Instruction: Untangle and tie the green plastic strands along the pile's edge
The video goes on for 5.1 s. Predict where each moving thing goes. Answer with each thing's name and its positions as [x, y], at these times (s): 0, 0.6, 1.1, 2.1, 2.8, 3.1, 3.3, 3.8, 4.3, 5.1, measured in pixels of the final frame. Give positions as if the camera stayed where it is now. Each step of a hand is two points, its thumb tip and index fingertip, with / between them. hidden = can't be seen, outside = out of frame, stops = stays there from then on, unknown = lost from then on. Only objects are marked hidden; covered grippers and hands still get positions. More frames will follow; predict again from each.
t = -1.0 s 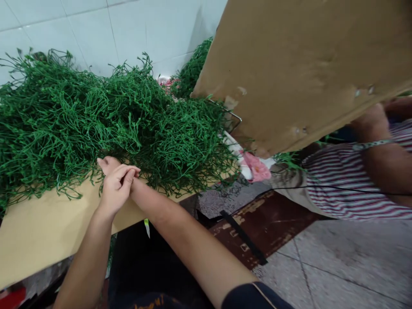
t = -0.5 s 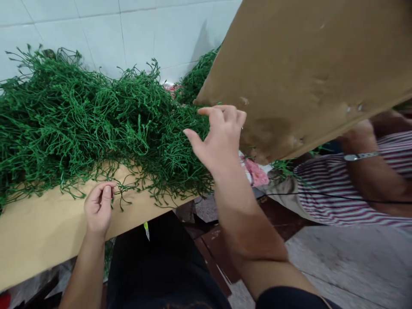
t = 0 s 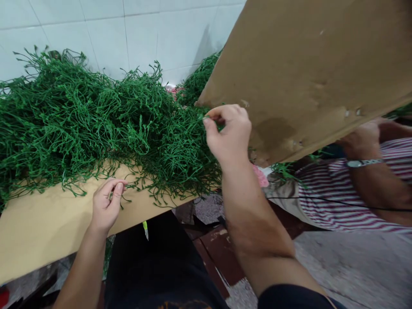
green plastic strand: hidden [151, 171] [151, 170] [145, 183] [220, 159] [212, 167] [181, 195] hidden hidden hidden
left hand: [122, 184]/[128, 183] [147, 174]/[147, 163] [142, 172]/[142, 168] [136, 176]/[140, 190] [133, 196]/[129, 207] [145, 186]/[138, 200] [143, 180]/[139, 195] [146, 179]/[144, 195] [147, 178]/[142, 194] [151, 177]/[154, 184]
right hand: [206, 118]/[207, 120] [152, 167]/[155, 167] [149, 168]/[153, 170] [146, 178]/[149, 186] [224, 130]/[224, 146] [204, 148]/[203, 164] [169, 196]/[175, 207] [207, 138]/[229, 97] [158, 182]/[159, 186] [161, 170]/[163, 179]

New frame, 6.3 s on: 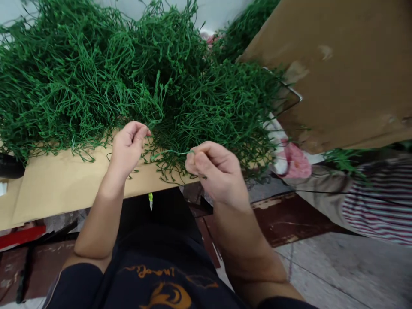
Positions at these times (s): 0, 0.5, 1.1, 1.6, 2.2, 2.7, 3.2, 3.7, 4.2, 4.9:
green plastic strand: [177, 154] [156, 149] [165, 153] [194, 142] hidden hidden hidden hidden hidden hidden
branched green plastic strand: [122, 158] [122, 158] [122, 158] [122, 158] [122, 158] [122, 158] [118, 158] [120, 158] [135, 161] [140, 168]
left hand: [145, 127]/[144, 136] [152, 132]/[150, 142] [169, 139]/[163, 150] [190, 143]/[191, 154] [225, 100]/[221, 104] [111, 145]/[115, 140] [109, 156]/[113, 152] [120, 149]/[122, 148] [121, 148]/[122, 152] [129, 152]/[134, 163]
right hand: [199, 158]/[194, 168] [167, 162]/[169, 169] [169, 147]/[168, 133] [195, 114]/[189, 139] [177, 188]/[179, 199] [107, 200]/[108, 201] [126, 151]/[121, 151] [124, 160]/[117, 157] [128, 153]/[132, 150] [131, 159]/[136, 158]

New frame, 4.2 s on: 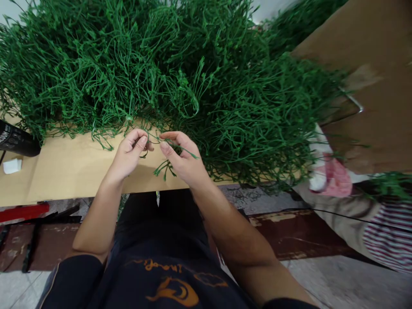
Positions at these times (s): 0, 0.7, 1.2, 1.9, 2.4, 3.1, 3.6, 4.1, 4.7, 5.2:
branched green plastic strand: [162, 153] [165, 161] [166, 148] [174, 148] outside outside [398, 24] outside hidden hidden
left hand: [150, 136]/[148, 142] [160, 142]/[160, 155] unknown
right hand: [160, 143]/[160, 140] [156, 150]/[160, 150] [165, 136]/[168, 136] [173, 129]/[176, 131] [328, 33]/[327, 51] [407, 76]/[397, 99] [336, 76]/[312, 99] [390, 32]/[391, 48] unknown

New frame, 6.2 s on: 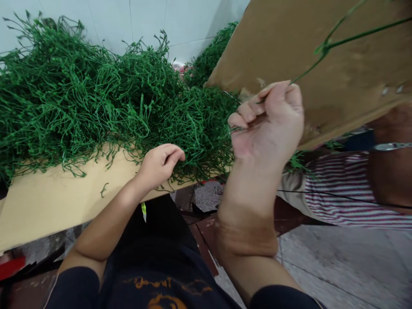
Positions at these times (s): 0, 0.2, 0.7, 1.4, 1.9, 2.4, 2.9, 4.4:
branched green plastic strand: [322, 52] [296, 74] hidden hidden hidden hidden hidden hidden
tangle of green plastic strands: hidden hidden hidden [143, 119] [143, 117] [113, 151] [98, 167] [122, 176]
left hand: [184, 155]/[184, 163] [176, 149]/[176, 141] [47, 186]/[57, 184] [99, 189]/[107, 187] [117, 186]/[125, 184] [111, 151]/[115, 154] [91, 159]/[86, 162] [128, 167]/[127, 166]
right hand: [283, 72]/[265, 102] [230, 108]/[227, 124] [88, 257]/[80, 243] [149, 135]/[147, 127] [147, 117]/[147, 117] [112, 159]/[114, 162] [109, 185]/[105, 171] [114, 185]/[119, 180]

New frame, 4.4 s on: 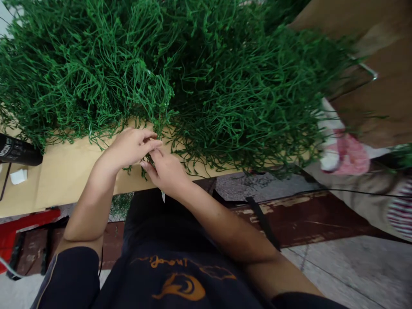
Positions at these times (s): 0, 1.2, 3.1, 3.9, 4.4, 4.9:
tangle of green plastic strands: [151, 153] [172, 159] [172, 144] [168, 145] [144, 137] [165, 139]
green plastic strand: hidden hidden hidden [177, 153] [166, 215] hidden
left hand: [159, 143]/[157, 142] [177, 146]/[177, 148] [171, 132]/[171, 138] [165, 130]/[164, 136] [145, 123]/[147, 129] [165, 129]/[164, 134]
right hand: [141, 162]/[146, 157] [184, 158]/[189, 169] [315, 100]/[326, 75] [173, 155]/[177, 163] [167, 201]/[174, 209] [257, 120]/[232, 120]

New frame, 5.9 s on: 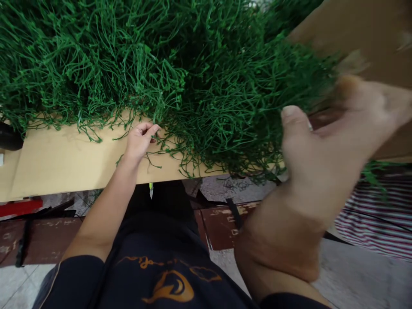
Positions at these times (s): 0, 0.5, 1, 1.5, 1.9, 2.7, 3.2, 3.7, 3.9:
tangle of green plastic strands: [156, 135] [160, 139] [150, 128] [158, 128] [153, 129] [144, 132] [152, 134] [152, 136] [152, 139]
left hand: [158, 123]/[158, 129] [159, 126]/[158, 132] [149, 120]/[150, 126] [157, 128]/[158, 130] [155, 135]/[152, 138] [145, 127]/[149, 123] [158, 125]/[157, 126] [157, 125]/[153, 133] [156, 125]/[145, 135]
right hand: [275, 113]/[311, 85] [163, 140]/[162, 145] [148, 167]/[147, 175] unknown

